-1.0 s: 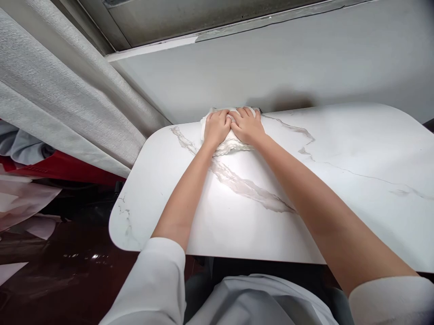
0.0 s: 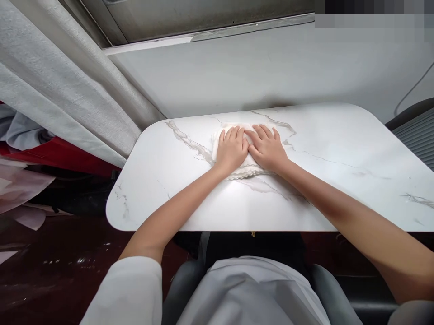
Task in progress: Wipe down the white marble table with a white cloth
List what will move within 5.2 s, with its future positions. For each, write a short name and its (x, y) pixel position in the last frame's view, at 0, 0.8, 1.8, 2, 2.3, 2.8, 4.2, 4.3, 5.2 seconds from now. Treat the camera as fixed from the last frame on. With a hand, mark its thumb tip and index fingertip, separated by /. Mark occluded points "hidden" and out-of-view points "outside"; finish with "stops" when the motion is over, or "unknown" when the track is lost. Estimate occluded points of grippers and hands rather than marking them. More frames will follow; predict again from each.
white cloth: (247, 152) (283, 201) (264, 127) (267, 122) (277, 120) (297, 128) (395, 192) (388, 184) (344, 124)
left hand: (243, 139)/(245, 130) (284, 191)/(281, 170) (262, 116)/(266, 113) (265, 110)/(268, 109) (274, 107)/(275, 106) (297, 117)/(294, 111) (413, 183)/(392, 155) (405, 173)/(385, 147) (354, 109)/(345, 106)
right hand: (249, 144)/(245, 133) (289, 197)/(276, 172) (269, 117)/(263, 113) (272, 110)/(265, 107) (282, 107)/(274, 104) (306, 120)/(295, 113) (406, 177)/(382, 158) (401, 168)/(379, 151) (350, 104)/(342, 101)

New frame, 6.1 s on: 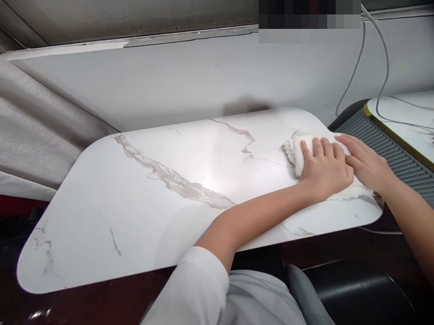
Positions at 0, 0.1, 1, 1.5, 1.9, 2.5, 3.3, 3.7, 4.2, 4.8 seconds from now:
white cloth: (332, 166) (337, 180) (311, 190) (281, 142) (271, 129) (253, 129) (276, 195) (264, 220) (240, 191) (226, 137)
left hand: (346, 162)/(334, 144) (353, 176)/(342, 155) (320, 184)/(313, 164) (284, 132)/(279, 120) (272, 118)/(269, 109) (253, 118)/(249, 110) (279, 188)/(274, 164) (264, 216)/(262, 187) (231, 172)/(234, 158) (222, 121)/(225, 117)
right hand: (343, 154)/(332, 140) (350, 167)/(339, 151) (317, 172)/(308, 158) (288, 126)/(280, 121) (275, 112)/(271, 109) (256, 114)/(252, 108) (281, 183)/(276, 163) (264, 210)/(259, 181) (236, 179)/(238, 159) (228, 123)/(226, 119)

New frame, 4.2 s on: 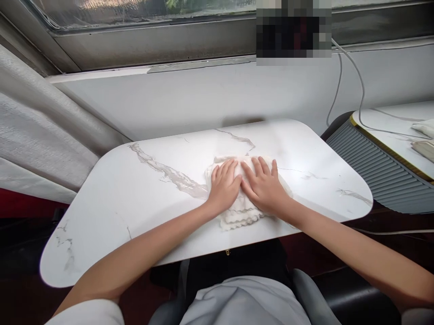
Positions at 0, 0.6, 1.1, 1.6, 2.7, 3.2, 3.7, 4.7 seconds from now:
white cloth: (244, 191) (230, 145) (220, 140) (212, 152) (190, 219) (187, 163) (188, 145) (154, 167)
left hand: (236, 174)/(238, 162) (227, 131)/(228, 127) (215, 127)/(218, 124) (207, 142)/(210, 135) (179, 205)/(190, 190) (181, 152)/(184, 144) (183, 136)/(186, 131) (148, 156)/(153, 149)
right hand: (241, 180)/(241, 163) (231, 133)/(229, 129) (221, 129)/(220, 125) (213, 143)/(213, 135) (183, 215)/(188, 190) (186, 156)/(187, 148) (187, 137)/(189, 133) (149, 164)/(156, 150)

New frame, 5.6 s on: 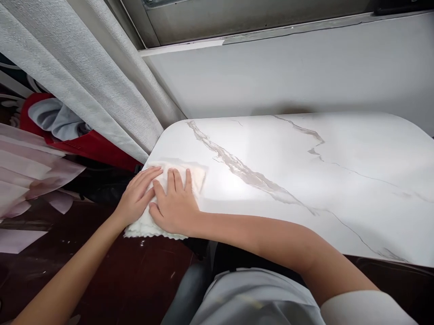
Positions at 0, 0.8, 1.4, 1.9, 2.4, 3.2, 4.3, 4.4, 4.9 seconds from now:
white cloth: (163, 199) (182, 139) (187, 130) (182, 143) (167, 182) (201, 201) (235, 128) (236, 130) (240, 153)
left hand: (156, 184)/(164, 172) (178, 129)/(181, 123) (182, 120)/(185, 114) (176, 134)/(181, 128) (162, 171)/(165, 159) (195, 186)/(194, 172) (232, 118)/(232, 112) (234, 120)/(234, 114) (238, 141)/(237, 132)
right hand: (151, 202)/(157, 181) (183, 131)/(187, 123) (188, 122)/(191, 116) (182, 139)/(186, 128) (167, 177)/(171, 160) (202, 195)/(200, 174) (239, 123)/(236, 115) (242, 125)/(238, 117) (245, 147)/(242, 135)

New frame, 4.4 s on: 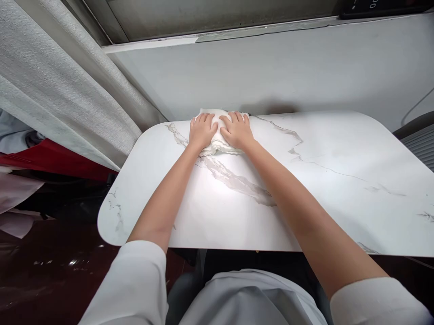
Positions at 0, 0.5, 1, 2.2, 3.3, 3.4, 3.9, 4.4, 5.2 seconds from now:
white cloth: (218, 133) (223, 157) (232, 207) (264, 152) (290, 130) (293, 135) (307, 168) (334, 208) (346, 168)
left hand: (215, 123)/(215, 116) (220, 145)/(218, 135) (229, 197)/(225, 176) (261, 139)/(259, 124) (290, 113)/(284, 110) (295, 117)/(287, 113) (311, 152)/(299, 142) (343, 201)/(328, 176) (356, 156)/(354, 142)
right hand: (223, 128)/(220, 118) (227, 150)/(223, 138) (235, 202)/(230, 179) (265, 142)/(261, 131) (295, 114)/(288, 111) (298, 119)/(290, 115) (312, 152)/(299, 142) (344, 190)/(323, 173) (357, 147)/(340, 141)

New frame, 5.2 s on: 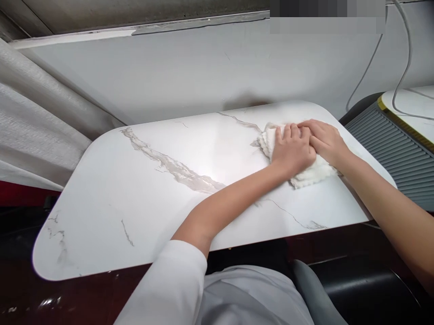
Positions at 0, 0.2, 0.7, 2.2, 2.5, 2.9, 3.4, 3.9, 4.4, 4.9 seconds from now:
white cloth: (301, 155) (289, 136) (287, 120) (362, 194) (363, 199) (350, 180) (318, 137) (298, 122) (281, 123) (294, 159)
left hand: (307, 143)/(305, 131) (291, 126)/(287, 116) (292, 108)/(290, 101) (383, 192)/(366, 166) (382, 194)/(366, 169) (367, 169)/(353, 150) (326, 126)/(319, 116) (300, 112)/(298, 105) (284, 113)/(280, 107) (300, 150)/(292, 134)
right hand: (306, 135)/(294, 131) (294, 119)/(287, 114) (293, 103)/(289, 98) (380, 181)/(368, 161) unknown

